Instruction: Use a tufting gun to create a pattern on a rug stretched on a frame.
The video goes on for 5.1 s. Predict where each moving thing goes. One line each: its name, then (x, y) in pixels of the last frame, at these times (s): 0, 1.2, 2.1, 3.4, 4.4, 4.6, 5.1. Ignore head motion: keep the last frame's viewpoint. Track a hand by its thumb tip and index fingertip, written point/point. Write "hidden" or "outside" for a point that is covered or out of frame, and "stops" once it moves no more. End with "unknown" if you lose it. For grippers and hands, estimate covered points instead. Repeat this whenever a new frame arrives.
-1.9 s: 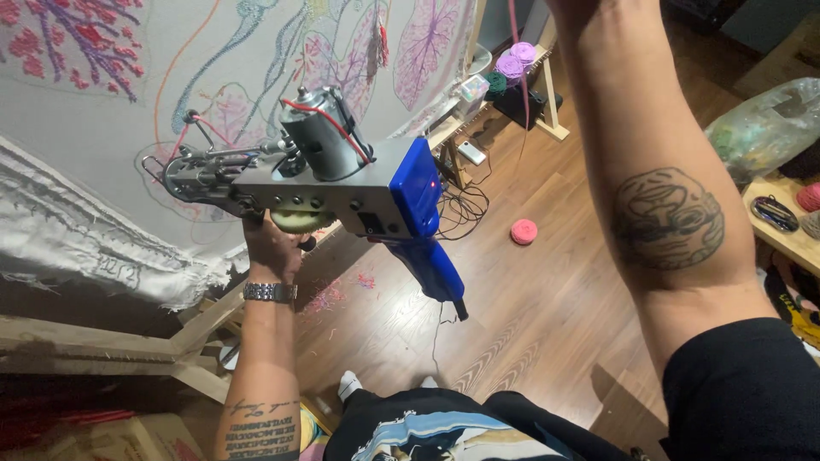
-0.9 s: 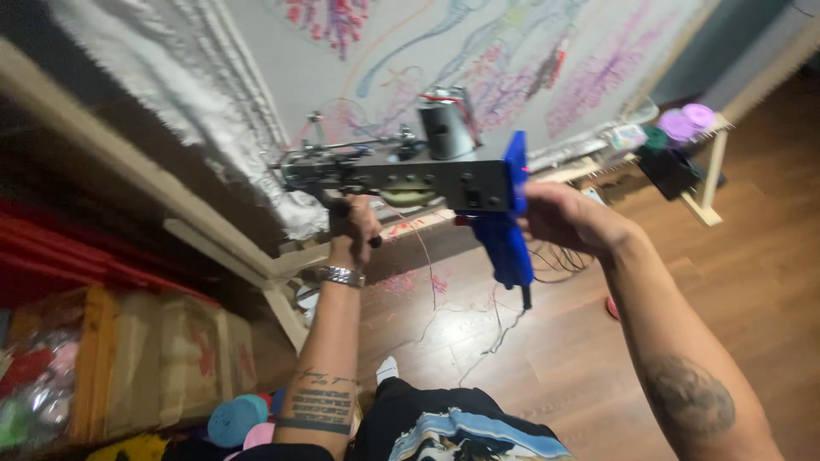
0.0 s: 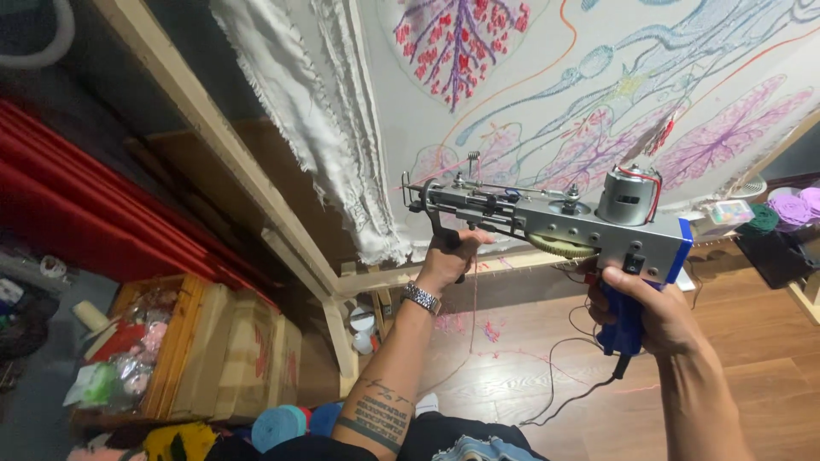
silver and blue tufting gun: (583, 230) (555, 262) (563, 251) (639, 207) (637, 174) (618, 163) (587, 147)
pink yarn strand: (475, 295) (463, 292) (448, 284) (485, 249) (503, 209) (498, 206) (496, 197)
left hand: (481, 236)/(489, 241) (496, 234)/(482, 249) (484, 231)/(474, 250) (525, 188)/(525, 188) (507, 145)/(516, 142) (501, 133)/(508, 131) (497, 115)/(501, 120)
right hand: (613, 277)/(607, 274) (474, 196)/(470, 195) (464, 185)/(466, 188) (627, 260)/(618, 254) (606, 233)/(604, 217) (588, 220)/(588, 204) (541, 206)/(547, 204)

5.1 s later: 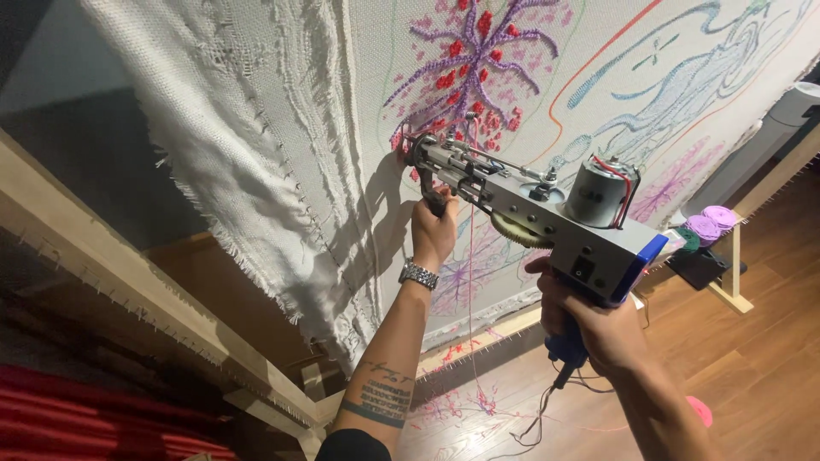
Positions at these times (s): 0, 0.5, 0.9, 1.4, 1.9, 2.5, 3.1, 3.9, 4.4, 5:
silver and blue tufting gun: (551, 220) (536, 224) (564, 229) (641, 243) (659, 240) (638, 239) (615, 230) (582, 221) (538, 210) (570, 214)
pink yarn strand: (470, 275) (481, 279) (490, 283) (503, 288) (507, 291) (495, 297) (489, 293) (477, 283) (456, 278) (474, 282)
left hand: (455, 200)/(457, 203) (447, 196)/(453, 203) (465, 202)/(472, 196) (515, 230)/(528, 225) (528, 227)/(535, 226) (516, 227)/(524, 232) (510, 233)/(513, 236) (495, 214)/(497, 209) (470, 196)/(466, 195) (488, 202)/(486, 198)
right hand: (537, 286)/(541, 282) (542, 299)/(534, 281) (567, 301)/(556, 268) (650, 325)/(638, 280) (670, 326)/(663, 308) (653, 319)/(631, 283) (626, 314)/(604, 279) (590, 301)/(575, 268) (549, 295)/(539, 268) (574, 293)/(562, 259)

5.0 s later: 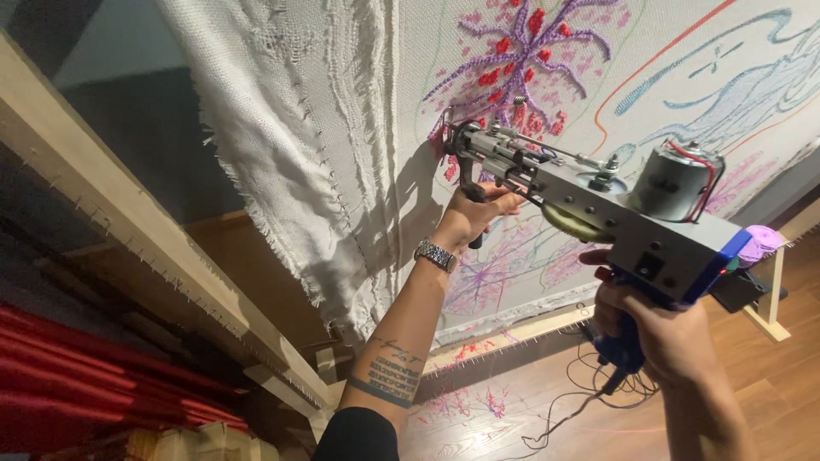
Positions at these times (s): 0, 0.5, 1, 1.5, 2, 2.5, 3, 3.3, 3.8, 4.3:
silver and blue tufting gun: (602, 215) (668, 227) (650, 232) (623, 219) (575, 212) (562, 211) (585, 209) (635, 220) (667, 230) (626, 225)
pink yarn strand: (496, 278) (516, 283) (515, 289) (498, 283) (494, 279) (490, 264) (507, 268) (523, 277) (530, 279) (509, 278)
left hand: (516, 199)/(513, 195) (546, 211)/(552, 212) (538, 233)/(539, 229) (525, 222)/(524, 219) (508, 207)/(507, 207) (497, 196)/(494, 194) (509, 196)/(508, 195) (532, 206)/(535, 211) (550, 220)/(546, 217) (535, 228)/(531, 223)
right hand: (604, 295)/(592, 259) (676, 315)/(655, 280) (661, 320)/(638, 278) (638, 301)/(614, 266) (586, 300)/(575, 264) (566, 293)/(560, 266) (589, 287)/(576, 253) (643, 305)/(620, 266) (673, 319)/(654, 278) (639, 306)/(616, 269)

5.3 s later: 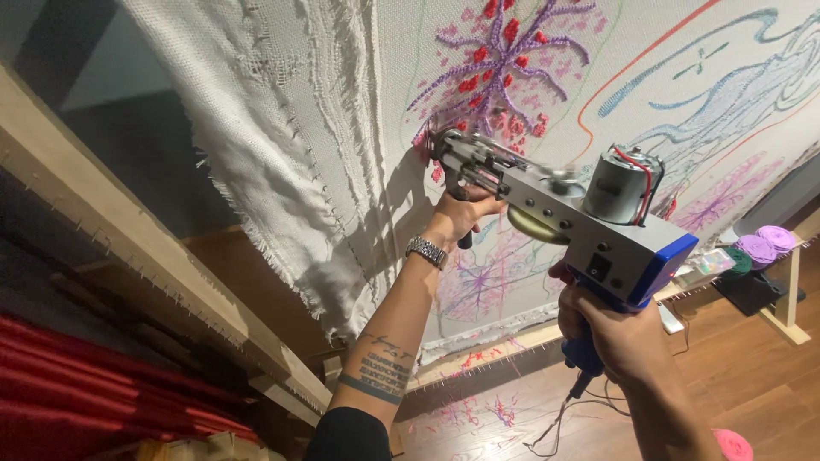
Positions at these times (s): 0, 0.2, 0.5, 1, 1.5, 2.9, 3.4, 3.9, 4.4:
silver and blue tufting gun: (564, 218) (570, 217) (605, 224) (663, 240) (652, 240) (641, 250) (649, 255) (640, 254) (655, 237)
pink yarn strand: (523, 275) (523, 275) (532, 278) (543, 285) (551, 271) (549, 272) (555, 274) (547, 277) (539, 291)
left hand: (501, 203)/(501, 201) (508, 204)/(504, 202) (526, 211)/(527, 208) (560, 222)/(560, 224) (484, 199)/(475, 180) (450, 170)/(445, 174) (450, 145)/(447, 145) (475, 201)/(460, 207) (549, 237)/(553, 227)
right hand: (570, 298)/(562, 274) (578, 299)/(567, 275) (613, 304)/(599, 270) (668, 319)/(646, 290) (648, 325)/(630, 285) (641, 336)/(625, 306) (647, 341)/(630, 306) (645, 340)/(628, 301) (671, 324)/(650, 289)

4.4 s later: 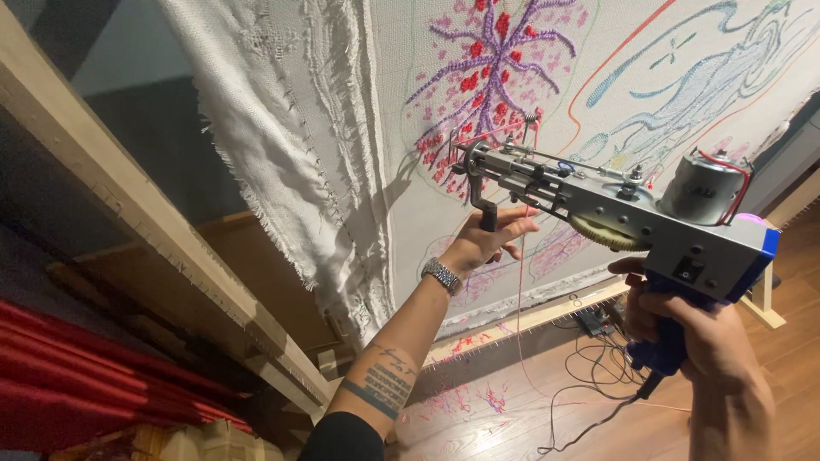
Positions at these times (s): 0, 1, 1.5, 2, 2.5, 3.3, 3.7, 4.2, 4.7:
silver and blue tufting gun: (630, 220) (627, 214) (566, 208) (560, 201) (551, 204) (550, 200) (563, 194) (546, 209) (527, 219)
pink yarn strand: (521, 279) (522, 280) (503, 275) (495, 268) (488, 273) (510, 263) (506, 265) (519, 272) (516, 299)
left hand: (529, 225)/(532, 215) (537, 229)/(531, 229) (503, 200)/(503, 200) (496, 194)/(494, 193) (479, 208)/(480, 197) (478, 196)/(474, 195) (469, 201)/(468, 200) (478, 201)/(478, 194) (450, 196)/(457, 191)
right hand: (648, 304)/(628, 271) (643, 297)/(621, 263) (580, 291)/(567, 259) (563, 283)/(557, 262) (635, 284)/(615, 231) (542, 292)/(522, 262) (547, 276)/(527, 249) (559, 288)/(538, 251) (608, 291)/(586, 235)

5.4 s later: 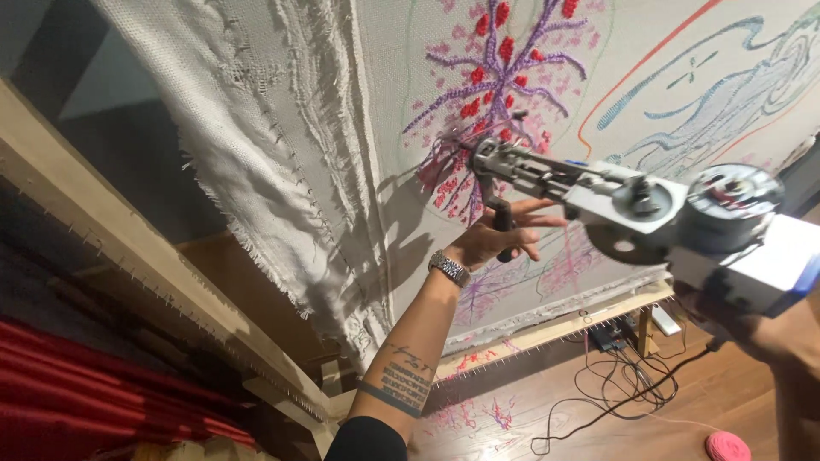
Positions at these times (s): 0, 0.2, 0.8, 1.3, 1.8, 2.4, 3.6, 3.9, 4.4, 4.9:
silver and blue tufting gun: (651, 220) (680, 226) (652, 234) (716, 232) (685, 265) (690, 283) (618, 280) (571, 259) (463, 276) (475, 319)
pink yarn strand: (563, 285) (574, 275) (572, 288) (593, 285) (573, 280) (589, 295) (553, 368) (542, 376) (582, 334) (619, 166)
left hand: (535, 237)/(553, 202) (550, 243)/(572, 221) (542, 239)/(565, 226) (567, 228)/(585, 226) (450, 168)/(444, 134) (460, 162)/(452, 147) (527, 302)/(528, 313) (500, 329)/(491, 296) (404, 326)/(412, 315) (424, 359)/(439, 360)
right hand: (697, 309)/(693, 258) (711, 317)/(706, 273) (687, 321)/(680, 275) (724, 330)/(708, 289) (700, 353)/(683, 310) (695, 372)/(681, 341) (657, 317)/(640, 308) (549, 399)/(563, 406) (697, 269)/(693, 270) (699, 53)/(670, 33)

